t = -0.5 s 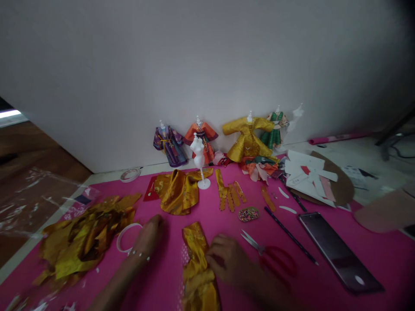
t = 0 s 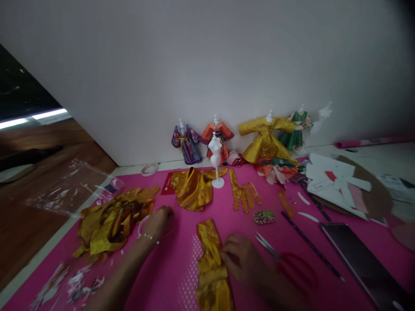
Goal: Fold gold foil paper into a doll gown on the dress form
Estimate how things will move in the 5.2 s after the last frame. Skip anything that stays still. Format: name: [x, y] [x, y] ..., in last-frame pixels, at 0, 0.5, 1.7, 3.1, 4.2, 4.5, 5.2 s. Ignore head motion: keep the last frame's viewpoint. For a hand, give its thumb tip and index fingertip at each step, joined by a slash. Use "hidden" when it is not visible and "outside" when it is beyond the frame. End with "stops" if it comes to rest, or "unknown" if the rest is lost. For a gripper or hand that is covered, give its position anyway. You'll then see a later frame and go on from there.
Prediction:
gold doll gown top with sleeves: [213, 268] [212, 268] [213, 266] [213, 279] [217, 284] [223, 288] [223, 286]
left hand: [175, 217]/[172, 219] [174, 226]/[171, 227] unknown
right hand: [224, 254]/[221, 263] [223, 254]/[220, 263] [223, 254]/[220, 260] [228, 248]/[223, 252] [240, 283]/[243, 300] [244, 270]/[244, 280] [237, 282]/[240, 298]

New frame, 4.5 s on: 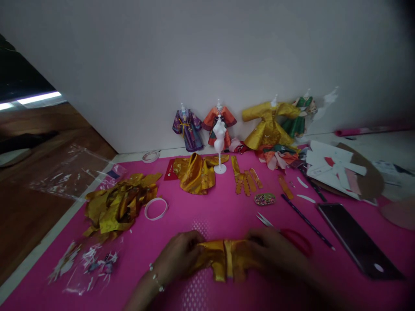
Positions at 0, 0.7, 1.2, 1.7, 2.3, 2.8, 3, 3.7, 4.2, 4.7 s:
left hand: [201, 246]/[203, 247] [229, 256]/[227, 266] [231, 255]/[229, 273] [231, 261]/[234, 281] [229, 265]/[230, 284] [226, 275]/[228, 289] [225, 280]/[230, 293] [212, 241]/[216, 246] [218, 241]/[220, 240] [217, 248]/[221, 249]
right hand: [246, 243]/[246, 251] [240, 251]/[243, 264] [241, 254]/[244, 265] [242, 254]/[242, 263] [241, 252]/[244, 264] [241, 252]/[244, 262] [240, 250]/[246, 264] [245, 248]/[249, 264] [240, 255]/[238, 262] [228, 259]/[227, 269]

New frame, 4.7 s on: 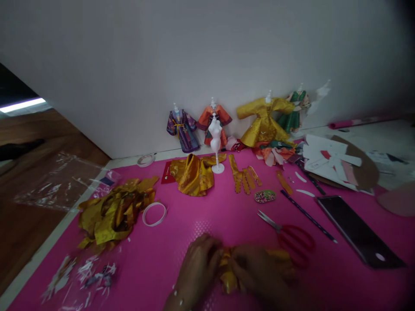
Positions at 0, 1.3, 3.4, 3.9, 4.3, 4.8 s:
gold doll gown top with sleeves: [228, 265] [235, 274] [238, 273] [242, 276] [243, 279] [247, 281]
left hand: [219, 250]/[223, 251] [233, 263]/[230, 281] [229, 253]/[227, 269] [237, 264]/[232, 283] [239, 271]/[236, 290] [241, 278]/[239, 291]
right hand: [232, 261]/[231, 271] [239, 267]/[242, 285] unknown

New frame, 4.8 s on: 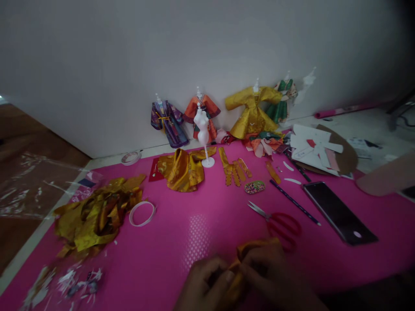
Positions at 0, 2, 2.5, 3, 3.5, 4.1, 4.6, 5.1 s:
left hand: [231, 271]/[230, 283] [223, 255]/[218, 270] [233, 264]/[223, 279] [234, 269]/[226, 282] [237, 270]/[227, 283] [228, 262]/[226, 274] [225, 256]/[225, 268] [224, 254]/[222, 268]

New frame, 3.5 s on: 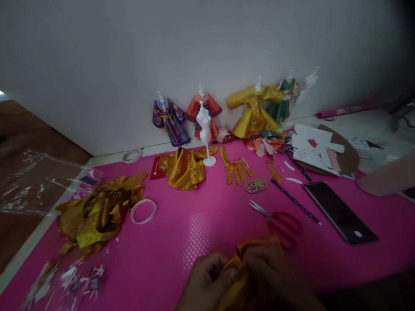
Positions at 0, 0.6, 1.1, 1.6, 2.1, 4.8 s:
gold doll gown top with sleeves: [240, 274] [234, 269] [235, 267] [234, 266] [226, 258] [228, 251]
bare white miniature dress form: [205, 131] [205, 131] [205, 131] [205, 131] [205, 131] [220, 195]
left hand: [238, 267]/[229, 280] [230, 259]/[228, 271] [227, 253]/[227, 266] [225, 252]/[224, 265] [208, 252]/[208, 246] [207, 250]/[208, 245]
right hand: [244, 256]/[253, 277] [240, 262]/[249, 285] [242, 266]/[251, 287] [246, 279]/[245, 295] [249, 238]/[245, 240] [213, 201]/[222, 190]

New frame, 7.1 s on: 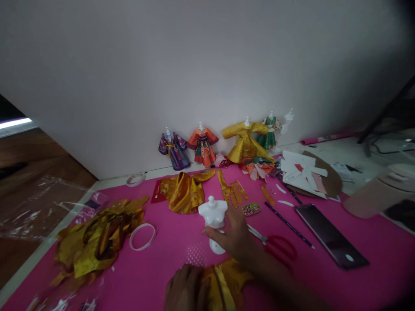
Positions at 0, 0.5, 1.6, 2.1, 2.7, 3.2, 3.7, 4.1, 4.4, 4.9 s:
gold doll gown top with sleeves: [222, 283] [221, 284] [223, 283] [223, 284] [222, 287] [228, 291] [232, 294] [209, 186] [206, 179] [211, 191]
left hand: [205, 277]/[205, 274] [205, 277]/[206, 274] [197, 285]/[200, 278] unknown
right hand: [203, 227]/[212, 214] [204, 229]/[214, 218] [245, 247]/[244, 236] [245, 267]/[248, 272] [246, 270]/[249, 279] [259, 272]/[258, 285] [297, 269]/[278, 250] [270, 177]/[258, 173] [251, 169]/[241, 168] [248, 188]/[237, 187]

